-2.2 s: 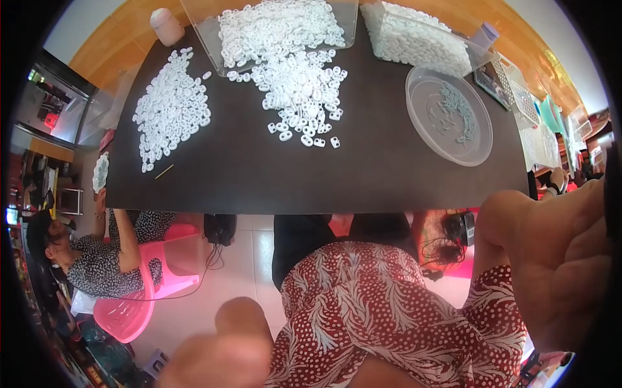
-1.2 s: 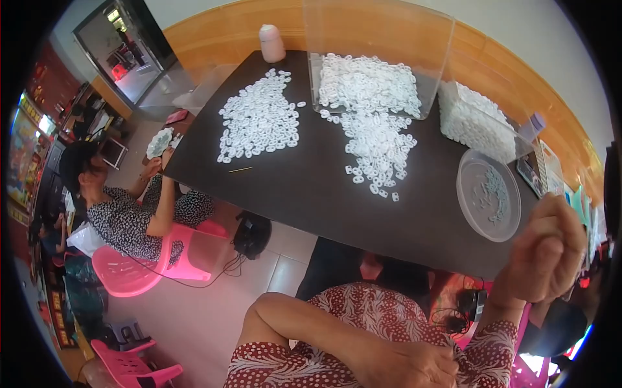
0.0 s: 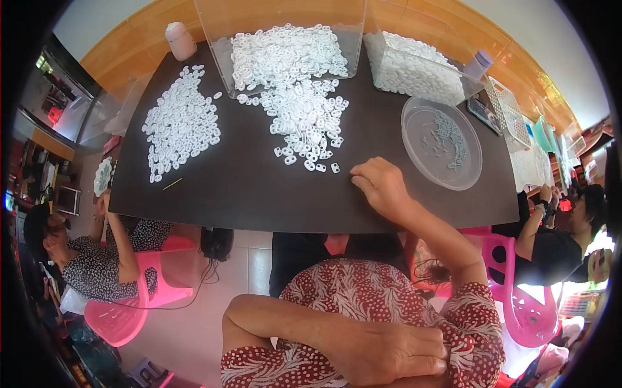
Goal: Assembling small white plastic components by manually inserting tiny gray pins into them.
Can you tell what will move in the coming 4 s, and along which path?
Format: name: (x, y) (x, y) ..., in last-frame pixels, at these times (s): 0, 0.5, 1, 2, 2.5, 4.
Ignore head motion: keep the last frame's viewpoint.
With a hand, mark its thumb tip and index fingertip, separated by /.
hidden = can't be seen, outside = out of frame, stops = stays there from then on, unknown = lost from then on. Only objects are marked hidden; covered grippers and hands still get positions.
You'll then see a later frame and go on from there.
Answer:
white plastic two-hole base piece: (335, 168) (332, 166) (329, 168) (338, 168) (335, 179) (306, 205)
left hand: outside/(439, 375) (406, 371)/(415, 372) (410, 370)/(417, 380) (389, 384)/(411, 381) (365, 298)/(371, 293) (306, 204)/(307, 204)
right hand: (358, 178)/(357, 173) (344, 169)/(337, 161) (346, 168)/(337, 164) (347, 164)/(347, 164) (344, 173)/(344, 177) (372, 159)/(373, 155)

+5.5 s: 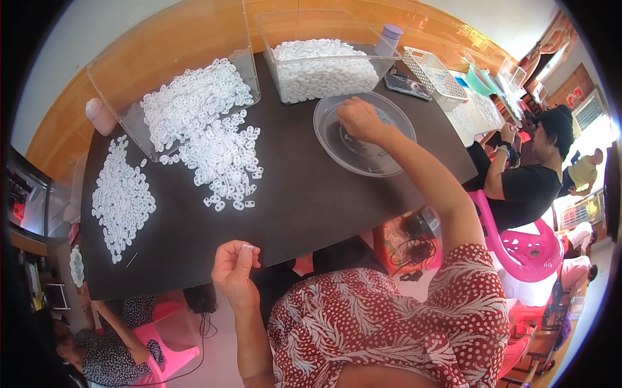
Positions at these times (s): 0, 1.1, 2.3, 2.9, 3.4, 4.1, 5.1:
white plastic two-hole base piece: (248, 247) (253, 250) (246, 252) (244, 252) (237, 248) stops
white plastic two-hole oval cap: (238, 205) (238, 205) (238, 205) (238, 205) (238, 205) hidden (242, 240)
tiny gray pin: hidden (259, 249) (251, 250) (246, 247) (242, 245) stops
left hand: (245, 246)/(245, 246) (253, 250)/(253, 246) (246, 251)/(247, 248) (245, 252)/(247, 251) (235, 252)/(235, 249) stops
right hand: (345, 119)/(344, 119) (265, 244)/(261, 239) (254, 246)/(254, 242) (250, 243)/(253, 243) (249, 201)/(246, 201) (249, 209)/(237, 210) (248, 233)/(246, 229)

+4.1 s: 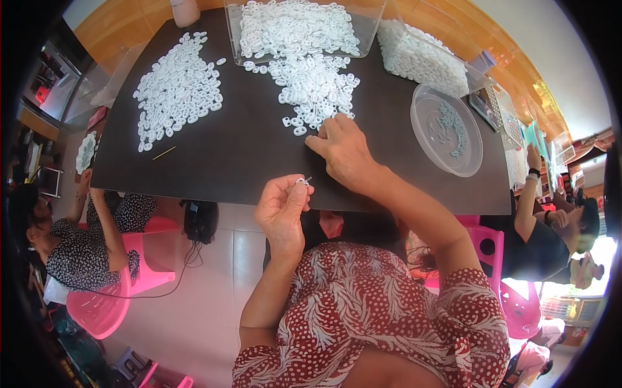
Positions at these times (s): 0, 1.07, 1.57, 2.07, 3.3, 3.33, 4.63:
white plastic two-hole base piece: (301, 182) (307, 179) (313, 182) (310, 185) (314, 186) (315, 187) (321, 190)
white plastic two-hole oval cap: hidden (320, 171) (322, 166) (316, 172) (315, 181) (315, 181) (322, 184)
left hand: (300, 182)/(300, 178) (304, 178)/(305, 174) (314, 183)/(310, 174) (313, 185)/(304, 171) (306, 184)/(307, 171) (306, 184)/(307, 172) (306, 190)/(310, 177)
right hand: (326, 147)/(314, 142) (328, 167)/(326, 163) (331, 163)/(328, 159) (326, 170)/(324, 166) (320, 191)/(321, 177) (320, 191)/(321, 177) (322, 193)/(330, 175)

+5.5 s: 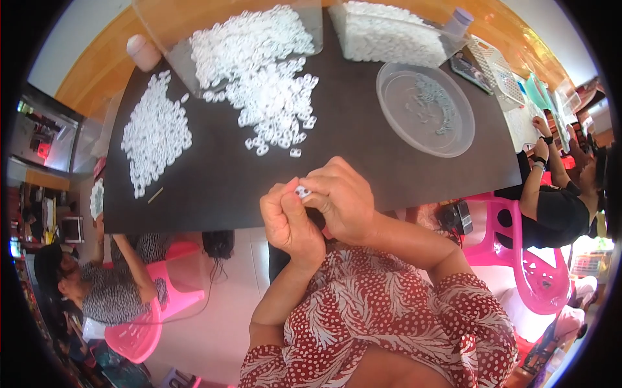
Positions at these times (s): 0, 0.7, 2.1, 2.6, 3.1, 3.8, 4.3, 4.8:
white plastic two-hole base piece: (295, 152) (295, 152) (295, 152) (294, 154) (293, 180) (300, 191) (301, 195) (307, 186)
left hand: (288, 197)/(295, 186) (330, 218)/(333, 204) (106, 367)/(86, 318) (249, 205)/(253, 195) (287, 182)/(288, 175) (297, 189)/(298, 184) (299, 195)/(299, 188) (303, 185)/(306, 179)
right hand: (304, 197)/(308, 182) outside (482, 127)/(470, 96) (302, 155)/(302, 151) (300, 181)/(303, 180) (420, 116)/(420, 112) (412, 113)/(413, 114) (381, 136)/(379, 129)

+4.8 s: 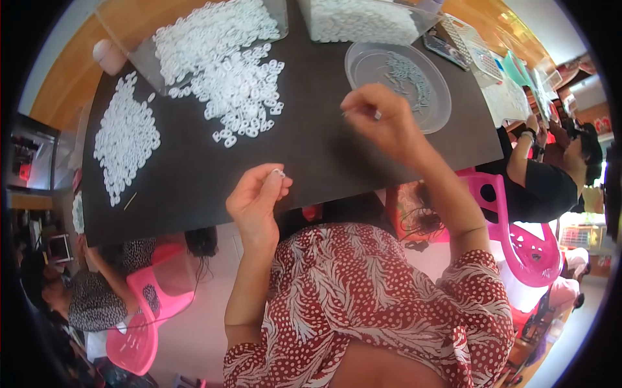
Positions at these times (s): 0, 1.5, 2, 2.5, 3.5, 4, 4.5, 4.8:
white plastic two-hole base piece: (279, 173) (268, 185) (260, 182) (248, 177) (245, 178) (243, 178) (247, 178) (249, 177)
white plastic two-hole oval cap: (252, 132) (252, 132) (252, 132) (252, 132) (258, 155) (260, 171) (267, 168) (263, 172)
tiny gray pin: (344, 113) (274, 183) (264, 178) (254, 173) (250, 174) (248, 175) (251, 174) (253, 173)
left hand: (275, 172)/(277, 165) (269, 186)/(271, 181) (261, 186)/(263, 179) (246, 179)/(247, 171) unknown
right hand: (353, 115)/(351, 108) (279, 184)/(278, 178) (269, 179)/(274, 179) (267, 134)/(264, 128) (268, 153)/(267, 152) (268, 171)/(266, 164) (277, 169)/(275, 162) (275, 175)/(270, 169)

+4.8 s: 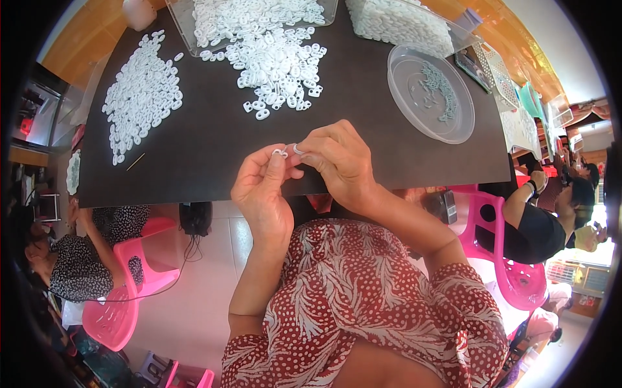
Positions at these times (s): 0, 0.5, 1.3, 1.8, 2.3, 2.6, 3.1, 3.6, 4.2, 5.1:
white plastic two-hole base piece: (279, 153) (281, 155) (295, 159) (295, 159) (294, 158) (295, 160) (296, 161) (298, 162) (295, 165) (291, 168)
white plastic two-hole oval cap: (297, 149) (302, 154) (305, 143) (302, 146) (298, 150) (296, 153) (296, 154) (296, 156) (294, 158) (291, 163)
tiny gray pin: (285, 149) (286, 151) (300, 154) (300, 154) hidden hidden hidden hidden hidden hidden
left hand: (275, 152)/(280, 147) (276, 155)/(281, 150) (293, 158)/(292, 150) (293, 161)/(292, 152) (294, 159)/(291, 151) (295, 162)/(287, 144) (290, 160)/(288, 143) (285, 160)/(287, 146) (283, 164)/(284, 150) (277, 169)/(281, 156)
right hand: (308, 155)/(306, 148) (304, 161)/(302, 145) (317, 143)/(312, 136) (313, 145)/(308, 138) (309, 153)/(304, 145) (308, 155)/(303, 147) (306, 166)/(302, 152) (304, 167)/(303, 151) (303, 168)/(302, 149) (298, 174)/(299, 155)

